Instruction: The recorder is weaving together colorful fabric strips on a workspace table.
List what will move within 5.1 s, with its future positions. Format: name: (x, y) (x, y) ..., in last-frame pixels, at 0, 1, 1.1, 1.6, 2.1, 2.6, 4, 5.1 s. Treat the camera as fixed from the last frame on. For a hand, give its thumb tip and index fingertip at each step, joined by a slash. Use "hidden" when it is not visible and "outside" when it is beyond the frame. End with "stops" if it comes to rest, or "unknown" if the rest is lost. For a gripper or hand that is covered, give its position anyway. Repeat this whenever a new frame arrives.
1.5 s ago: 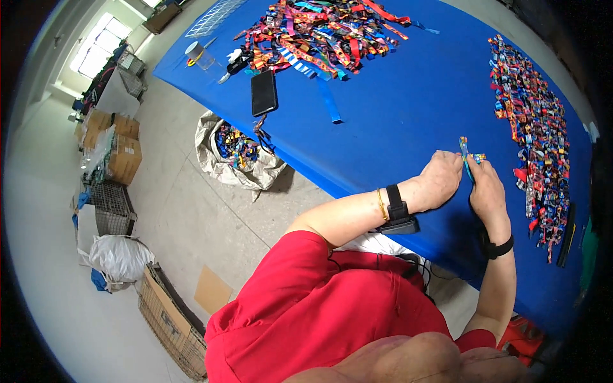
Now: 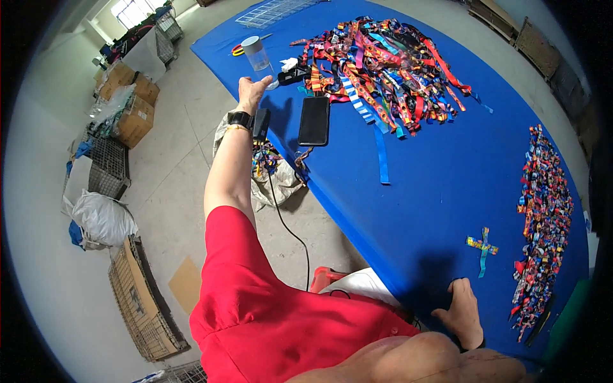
clear plastic bottle: (259, 59) (264, 70) (264, 74) (396, 247) (405, 274) (396, 289) outside hidden
grey bottle cap: (252, 45) (251, 41) (253, 44) (427, 254) (435, 293) (443, 336) (450, 313) hidden
left hand: (270, 78)/(249, 81) (270, 69)/(249, 65) (276, 75)/(255, 68) (397, 260)/(401, 225) (399, 282)/(413, 256) (381, 304)/(405, 275) unknown
right hand: (438, 313)/(454, 291) (439, 314)/(455, 291) (439, 313)/(455, 290) (420, 299)/(469, 244) (424, 307)/(450, 276) (440, 335)/(435, 338) (443, 315)/(452, 307) (441, 321)/(447, 315)

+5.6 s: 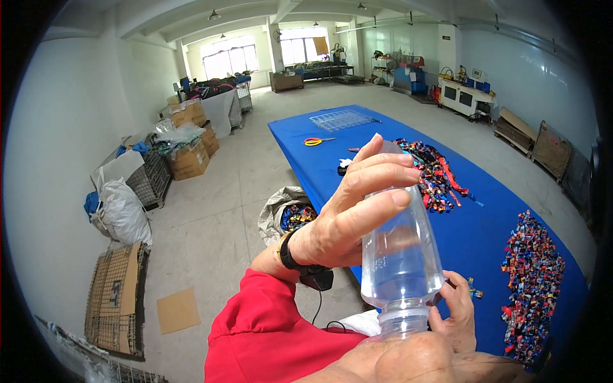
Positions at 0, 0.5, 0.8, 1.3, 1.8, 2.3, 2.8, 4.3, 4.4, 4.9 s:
clear plastic bottle: (398, 244) (397, 243) (397, 243) (411, 273) (429, 284) (427, 283) (424, 287) (413, 298) (413, 298) (411, 282)
grey bottle cap: hidden hidden hidden (464, 266) (475, 263) (454, 259) (452, 265) (438, 279) (438, 279) (435, 269)
left hand: (411, 245)/(414, 198) (409, 242)/(409, 197) (408, 241)/(408, 195) (406, 281)/(424, 233) (414, 304)/(429, 271) (415, 304)/(428, 272) (412, 308)/(430, 273) (406, 316)/(424, 287) (406, 316)/(423, 287) (408, 301)/(419, 271)

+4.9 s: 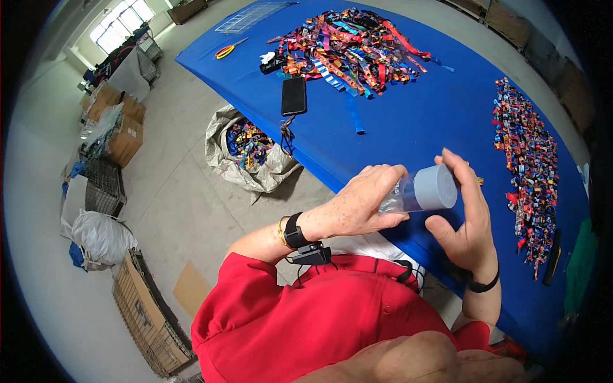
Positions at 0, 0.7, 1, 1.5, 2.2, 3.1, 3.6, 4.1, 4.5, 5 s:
clear plastic bottle: (400, 194) (336, 119) (258, 84) (257, 84) (252, 72) stops
grey bottle cap: (435, 188) (339, 92) (245, 59) (245, 60) (243, 51) stops
crossed yellow patterned and teal fabric strips: (480, 180) (480, 180) (480, 180) (480, 180) (480, 180) (480, 180) (472, 178) (465, 182) (477, 171) (482, 170)
left hand: (402, 220)/(407, 178) (349, 141)/(335, 103) (276, 87)/(260, 79) (266, 79)/(247, 73) (263, 90)/(250, 94) (346, 107)/(343, 103) (452, 165)/(447, 156) (460, 171)/(455, 157) (469, 166)/(462, 159) (467, 170)/(465, 170)
right hand: (426, 219)/(449, 159) (431, 217)/(448, 163) (455, 228)/(462, 200) (459, 235)/(461, 221) (458, 241)/(461, 223) (451, 232)/(454, 219) (481, 190)/(483, 186) (471, 187)/(476, 186) (480, 179)/(483, 178) (481, 179)/(485, 176)

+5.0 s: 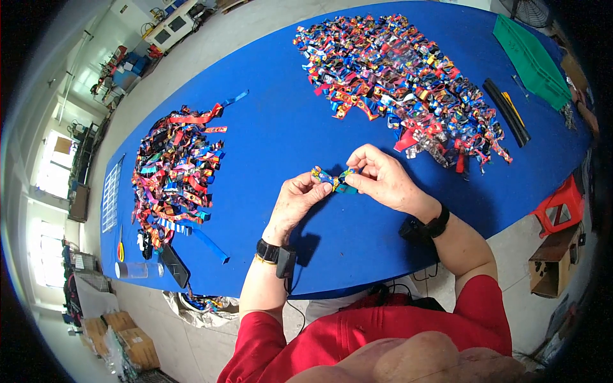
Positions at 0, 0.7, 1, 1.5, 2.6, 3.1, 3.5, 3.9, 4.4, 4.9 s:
left hand: (329, 186)/(329, 185) (335, 190)/(332, 193) (337, 192)/(329, 199) (340, 196)/(331, 202) (340, 196)/(333, 202) (339, 190)/(331, 197) (332, 183)/(326, 190) (330, 181)/(326, 188) (330, 182)/(327, 188) (332, 185)/(328, 190)
right hand: (349, 179)/(352, 169) (346, 188)/(349, 185) (347, 188)/(349, 184) (348, 189)/(352, 188) (349, 193)/(351, 191) (348, 186)/(351, 184) (351, 180)/(354, 176) (351, 177)/(356, 170) (349, 180)/(351, 176) (349, 180)/(351, 176)

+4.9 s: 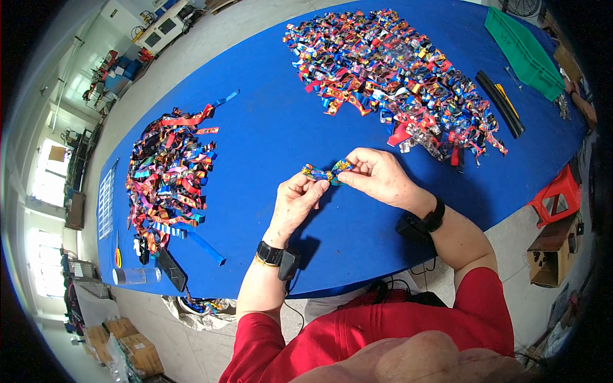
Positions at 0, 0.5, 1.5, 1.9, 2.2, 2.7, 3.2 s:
crossed yellow patterned and teal fabric strips: (329, 174) (332, 171) (345, 117) (346, 102) (350, 99) (354, 101) (347, 102)
left hand: (327, 183)/(323, 187) (328, 184)/(327, 184) (331, 177)/(332, 173) stops
right hand: (343, 177)/(345, 172) (346, 169)/(350, 168) (353, 114)/(362, 106) (355, 95)/(363, 91) (358, 92)/(366, 88) (365, 90)/(369, 78) (360, 93)/(356, 89)

